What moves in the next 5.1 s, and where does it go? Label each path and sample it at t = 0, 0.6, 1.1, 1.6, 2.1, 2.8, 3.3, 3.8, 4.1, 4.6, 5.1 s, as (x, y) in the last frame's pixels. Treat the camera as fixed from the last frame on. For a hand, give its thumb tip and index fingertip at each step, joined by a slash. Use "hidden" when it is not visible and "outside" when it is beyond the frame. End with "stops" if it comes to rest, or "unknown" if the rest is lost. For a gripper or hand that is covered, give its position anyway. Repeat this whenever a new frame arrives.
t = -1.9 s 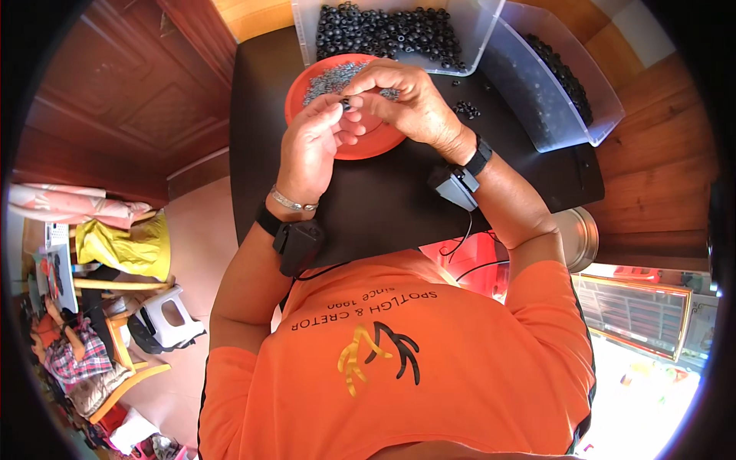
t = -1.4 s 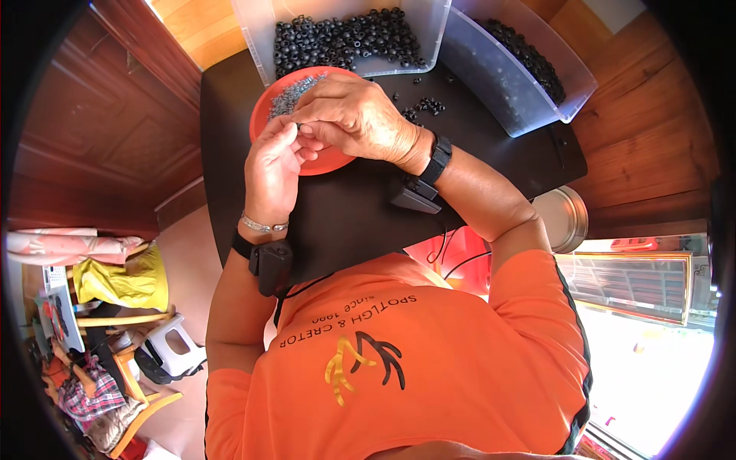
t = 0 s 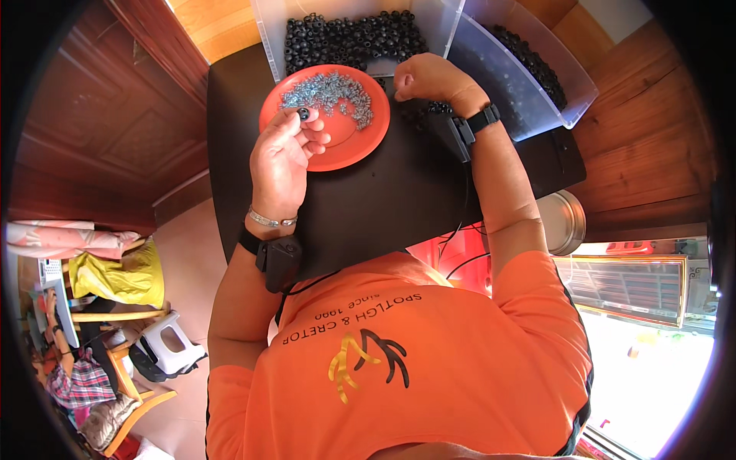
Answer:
black plastic bead: (304, 113) (319, 118) (321, 118) (322, 117) (321, 118) (316, 117) (319, 117) hidden hidden hidden hidden
black plastic bead: hidden hidden hidden hidden hidden (382, 83) (382, 83) (382, 83) (382, 83) (383, 81) (349, 86)
left hand: (289, 116)/(305, 115) (304, 119)/(325, 119) (305, 119)/(328, 113) (306, 119)/(330, 115) (307, 118)/(327, 118) (299, 116)/(322, 106) (304, 118)/(326, 108) (286, 116)/(310, 108) (285, 110)/(306, 107) unknown
right hand: (405, 96)/(405, 89) (345, 90)/(330, 91) (330, 104)/(313, 112) (330, 102)/(313, 110) (329, 103)/(312, 106) (320, 131)/(308, 106) (321, 128)/(314, 110) (363, 57)/(366, 38) outside (390, 80)/(378, 75) (357, 95)/(348, 81)

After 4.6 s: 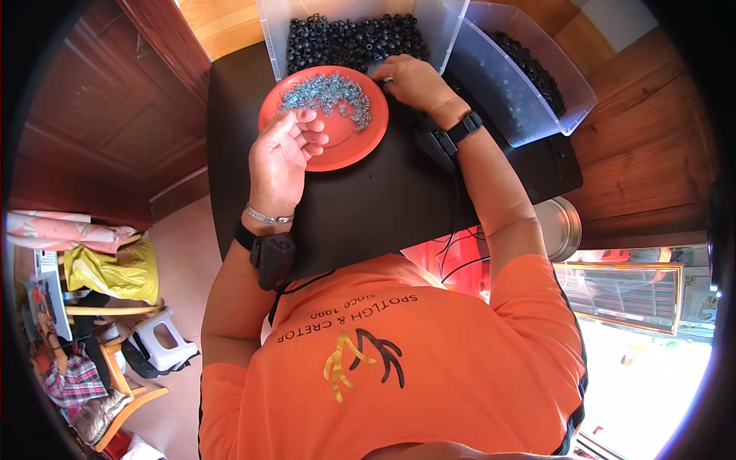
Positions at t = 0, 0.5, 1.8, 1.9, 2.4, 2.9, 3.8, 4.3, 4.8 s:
black plastic bead: (381, 84) (347, 88) (318, 119) (320, 119) (319, 119) (318, 118) (278, 108) (284, 110) (284, 111)
right hand: (388, 84)/(376, 78) (355, 97)/(346, 83) (326, 127)/(318, 112) (327, 128)/(319, 113) (329, 124)/(312, 114) (327, 127)/(317, 114) (355, 80)/(349, 74) (355, 126)/(350, 123) (347, 120)/(336, 115)

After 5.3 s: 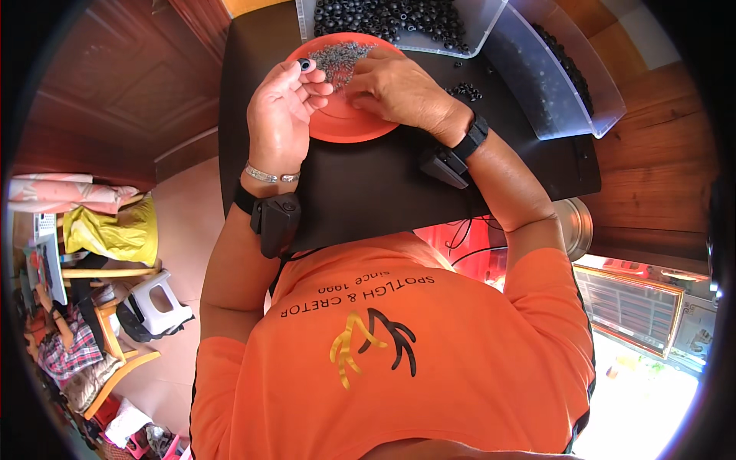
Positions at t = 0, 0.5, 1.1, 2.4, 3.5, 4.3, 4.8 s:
black plastic bead: (305, 64) (340, 74) hidden (337, 75) (359, 85) (354, 82) (347, 79)
small black cap: (458, 64) (458, 64) (458, 64) (454, 66) (362, 74) (357, 72) hidden
left hand: (292, 65)/(306, 65) (323, 73)/(346, 77) unknown
right hand: (360, 99)/(354, 92) (369, 54)/(359, 51) (355, 67)/(344, 66) (452, 62)/(457, 59) (369, 65)/(357, 60) (369, 72)/(353, 63) (357, 101)/(345, 66)

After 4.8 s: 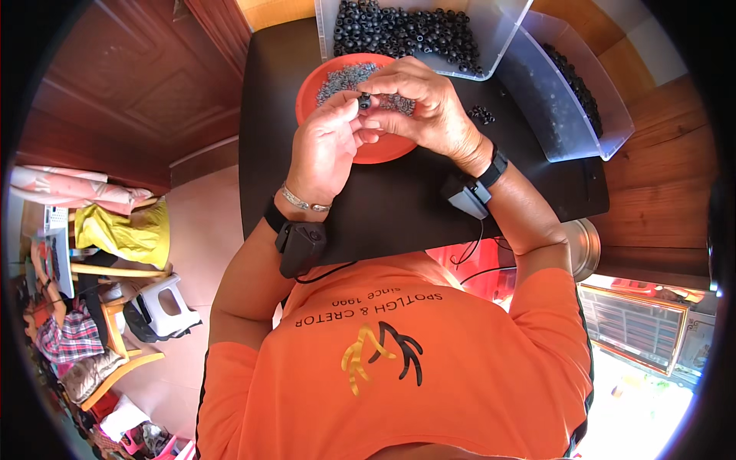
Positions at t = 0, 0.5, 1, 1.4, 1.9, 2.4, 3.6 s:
left hand: (348, 98)/(366, 95) (351, 100)/(365, 100) (346, 99)/(364, 97) (348, 102)/(372, 102) (347, 104)/(365, 103) (350, 102)/(366, 98) (308, 90)/(330, 90)
right hand: (373, 123)/(363, 89) (367, 119)/(368, 93) (365, 117)/(367, 91) (372, 105)/(363, 91) (365, 118)/(364, 97) (366, 114)/(365, 94) (374, 110)/(372, 99)

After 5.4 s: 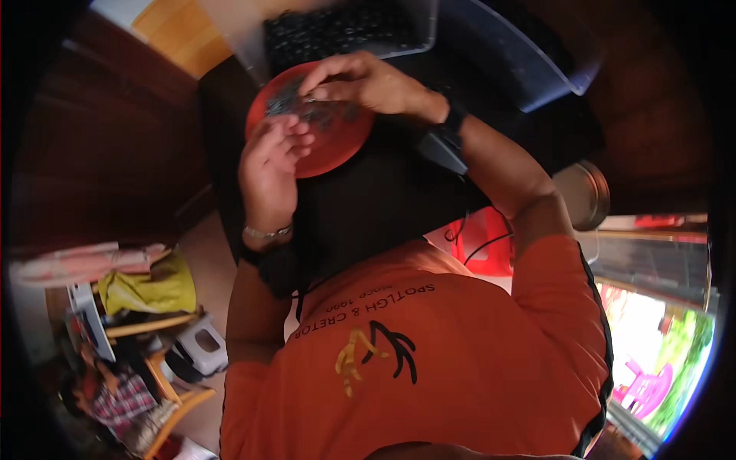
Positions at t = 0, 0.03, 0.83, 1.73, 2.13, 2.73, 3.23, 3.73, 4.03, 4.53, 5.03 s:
black plastic bead: hidden hidden hidden (361, 77) (360, 71) (312, 98) (291, 125) stops
left hand: (266, 132)/(282, 123) (267, 130)/(284, 121) (237, 130)/(248, 127) (236, 131)/(248, 128) (237, 131)/(251, 129) (267, 127)/(285, 120) (278, 128)/(296, 124) (275, 128)/(291, 123) (278, 128)/(292, 128) (282, 128)/(299, 119) (281, 128)/(298, 116)
right hand: (309, 99)/(297, 100) (310, 100)/(296, 101) (314, 105)/(305, 101) (384, 25)/(384, 20) (373, 67)/(362, 59) (323, 108)/(310, 93) (305, 132)/(286, 120) stops

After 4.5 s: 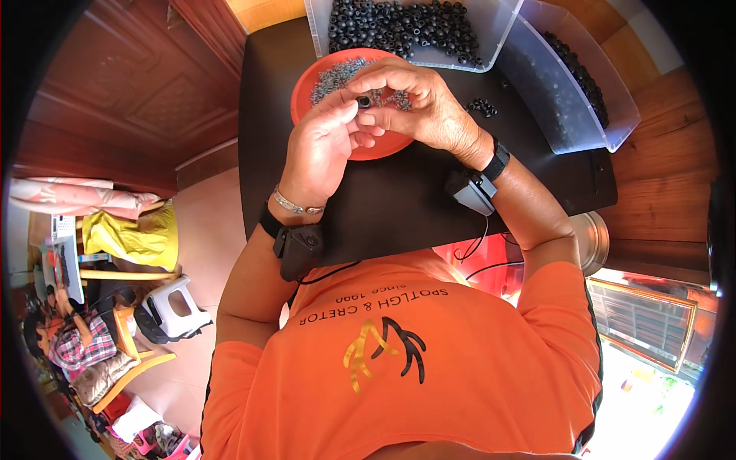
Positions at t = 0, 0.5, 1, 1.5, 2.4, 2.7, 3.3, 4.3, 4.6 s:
black plastic bead: (363, 102) (364, 102) (361, 104) (360, 101) (339, 90) (326, 85) (314, 84) (345, 96) (354, 99)
left hand: (349, 100)/(367, 98) (348, 100)/(367, 94) (343, 100)/(363, 97) (342, 100)/(359, 98) (326, 92)/(345, 93) (311, 87)/(328, 88) (302, 85)/(318, 86) unknown
right hand: (367, 117)/(356, 94) (369, 117)/(358, 94) (367, 119)/(357, 96) (368, 115)/(359, 93) (382, 82)/(372, 72) (379, 109)/(370, 99) (377, 104)/(364, 100) (381, 80)/(366, 73) (379, 83)/(365, 77)

